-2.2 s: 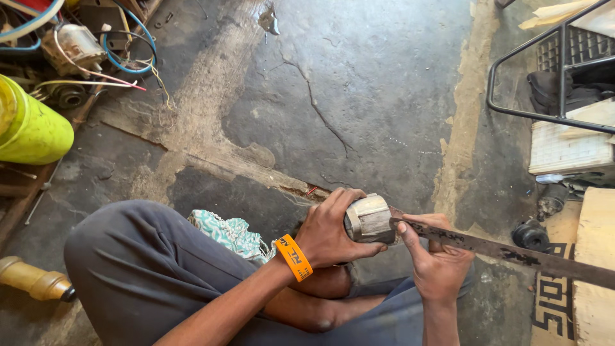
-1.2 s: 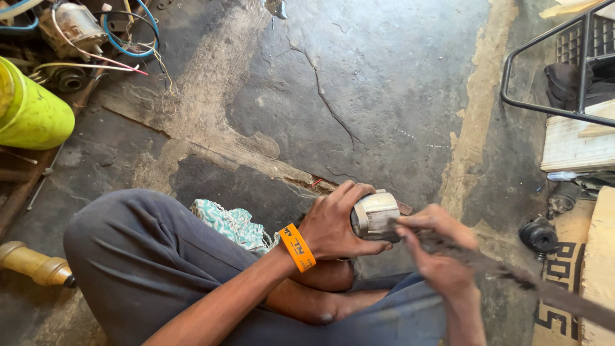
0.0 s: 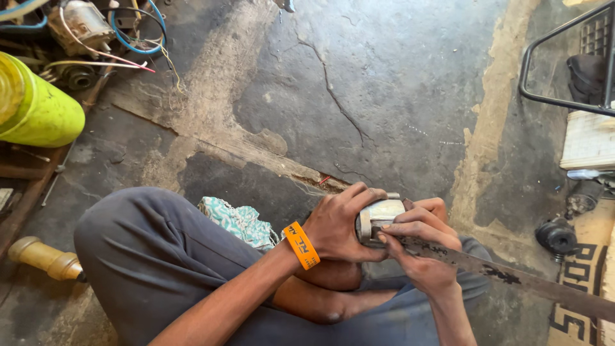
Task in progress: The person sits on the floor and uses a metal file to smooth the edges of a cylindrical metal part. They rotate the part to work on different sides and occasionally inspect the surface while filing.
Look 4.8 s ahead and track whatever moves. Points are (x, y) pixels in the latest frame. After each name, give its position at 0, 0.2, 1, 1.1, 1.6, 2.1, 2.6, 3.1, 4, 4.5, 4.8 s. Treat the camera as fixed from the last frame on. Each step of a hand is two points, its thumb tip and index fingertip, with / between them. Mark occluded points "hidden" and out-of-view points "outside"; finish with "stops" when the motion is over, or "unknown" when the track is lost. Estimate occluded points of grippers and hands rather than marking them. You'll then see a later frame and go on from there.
cylindrical metal motor housing: (381, 219) (378, 220) (368, 217) (368, 215) (368, 218) (367, 217) (370, 215) (373, 204) (378, 202) stops
long flat metal file blade with orange tip: (500, 275) (497, 285) (485, 254) (469, 243) (518, 249) (511, 250) (502, 250) (493, 251) (540, 258) (500, 266) (496, 266)
left hand: (389, 251)/(384, 197) (383, 252)/(381, 197) (373, 249)/(372, 188) (372, 248)/(371, 186) (374, 249)/(373, 192) (377, 247)/(370, 191) (381, 246)/(374, 189) (380, 232)/(376, 180) (387, 231)/(380, 174) stops
right hand: (379, 236)/(385, 229) (374, 232)/(380, 227) (453, 303)/(492, 278) (450, 294)/(488, 269) (498, 256)/(531, 239) (463, 254)/(483, 238) (451, 249)/(461, 235) (408, 222)/(411, 211) (443, 219)/(437, 209) (400, 222)/(405, 208) (395, 218)/(398, 205)

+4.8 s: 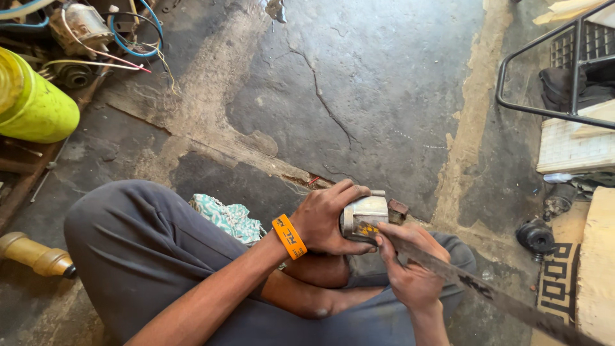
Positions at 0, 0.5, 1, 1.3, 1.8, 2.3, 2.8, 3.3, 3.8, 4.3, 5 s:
long flat metal file blade with orange tip: (476, 286) (472, 281) (477, 278) (485, 275) (490, 270) (487, 272) (486, 268) (485, 267) (480, 272) (472, 283) (459, 291)
right hand: (380, 238)/(382, 225) (383, 232)/(385, 223) (382, 235)/(383, 227) (390, 235)/(389, 226) (392, 235)/(392, 226) (389, 232)/(390, 225) (390, 228)/(391, 221) (390, 226)/(390, 224) (387, 227)/(391, 221) (382, 229)/(386, 224) (379, 229)/(383, 223)

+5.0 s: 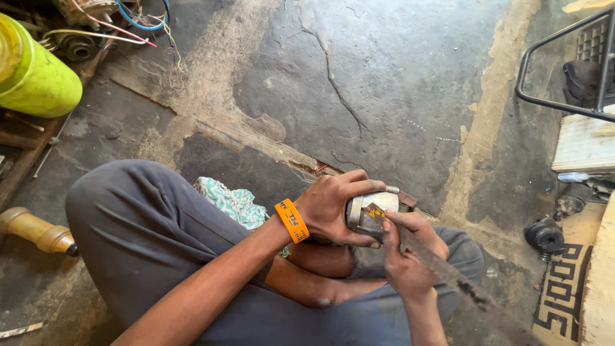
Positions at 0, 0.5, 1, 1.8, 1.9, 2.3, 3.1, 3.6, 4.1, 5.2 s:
cylindrical metal motor housing: (373, 213) (373, 212) (373, 212) (370, 204) (371, 204) (374, 219) (367, 211) (360, 209) stops
long flat metal file blade with orange tip: (465, 286) (486, 269) (484, 268) (428, 284) (433, 285) (501, 240) (460, 286) (456, 283) (452, 284) (457, 274)
left hand: (375, 242)/(384, 184) (375, 244)/(384, 184) (377, 247)/(383, 187) (375, 230)/(378, 179) (378, 233)/(379, 179) (379, 249)/(386, 189) (372, 241)/(379, 187) (365, 237)/(377, 186) stops
right hand: (386, 220)/(391, 214) (381, 221)/(384, 212) (378, 230)/(380, 224) (376, 213)/(383, 210) (383, 212)/(391, 208) (396, 212)/(397, 202) (372, 228)/(378, 223) (364, 228)/(369, 222) (365, 217)/(370, 212) (366, 212)/(371, 206)

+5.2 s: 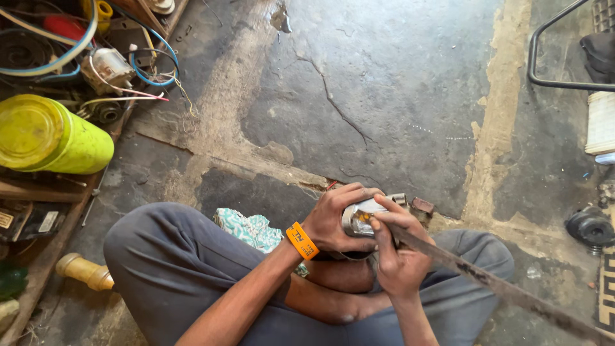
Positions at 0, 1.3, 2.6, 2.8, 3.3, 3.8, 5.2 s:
cylindrical metal motor housing: (366, 217) (369, 220) (344, 204) (345, 206) (379, 229) (359, 229) (366, 220)
long flat metal file blade with orange tip: (476, 275) (453, 287) (481, 242) (478, 237) (479, 236) (501, 252) (538, 267)
left hand: (376, 245)/(380, 196) (378, 244)/(384, 198) (376, 241)/(370, 215) (368, 247)/(365, 223) (393, 266)/(384, 192) (364, 259)/(365, 203) (373, 252)/(364, 196)
right hand: (375, 221)/(379, 214) (378, 226)/(379, 219) (429, 210)/(425, 203) (425, 210)/(421, 203) (431, 218)/(425, 212) (449, 226)/(445, 215) (415, 235)/(418, 223)

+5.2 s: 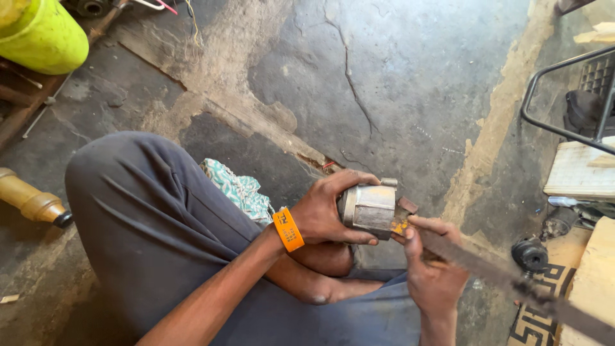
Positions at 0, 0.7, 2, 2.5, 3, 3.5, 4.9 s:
cylindrical metal motor housing: (370, 210) (361, 193) (368, 193) (373, 195) (375, 201) stops
long flat metal file blade with orange tip: (519, 285) (409, 217) (451, 274) (504, 279) (512, 262) (518, 263) (511, 263)
left hand: (370, 243)/(374, 186) (365, 196)/(367, 165) (376, 229)/(371, 167) (383, 227)/(378, 170) (383, 232)/(386, 175) stops
right hand: (409, 235)/(414, 224) (380, 187)/(381, 173) (402, 216)/(404, 201) (410, 215)/(412, 199) (413, 213)/(410, 200) (413, 213)/(410, 201) (403, 219)/(405, 208)

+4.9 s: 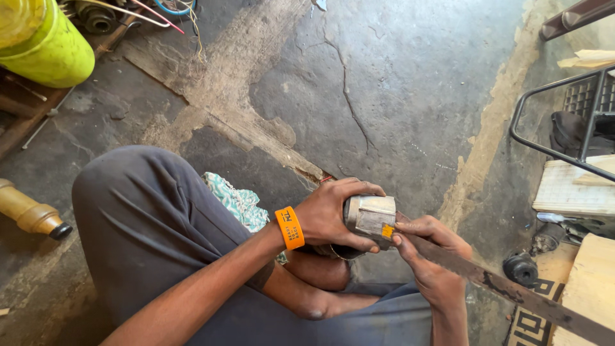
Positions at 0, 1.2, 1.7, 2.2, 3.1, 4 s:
long flat metal file blade with orange tip: (500, 284) (493, 279) (502, 289) (499, 285) (488, 292) (510, 280)
right hand: (396, 238)/(398, 228) (401, 229)/(402, 221) (412, 232)/(413, 225) (406, 233)/(408, 227) (409, 232)/(414, 226) (420, 228)/(416, 224)

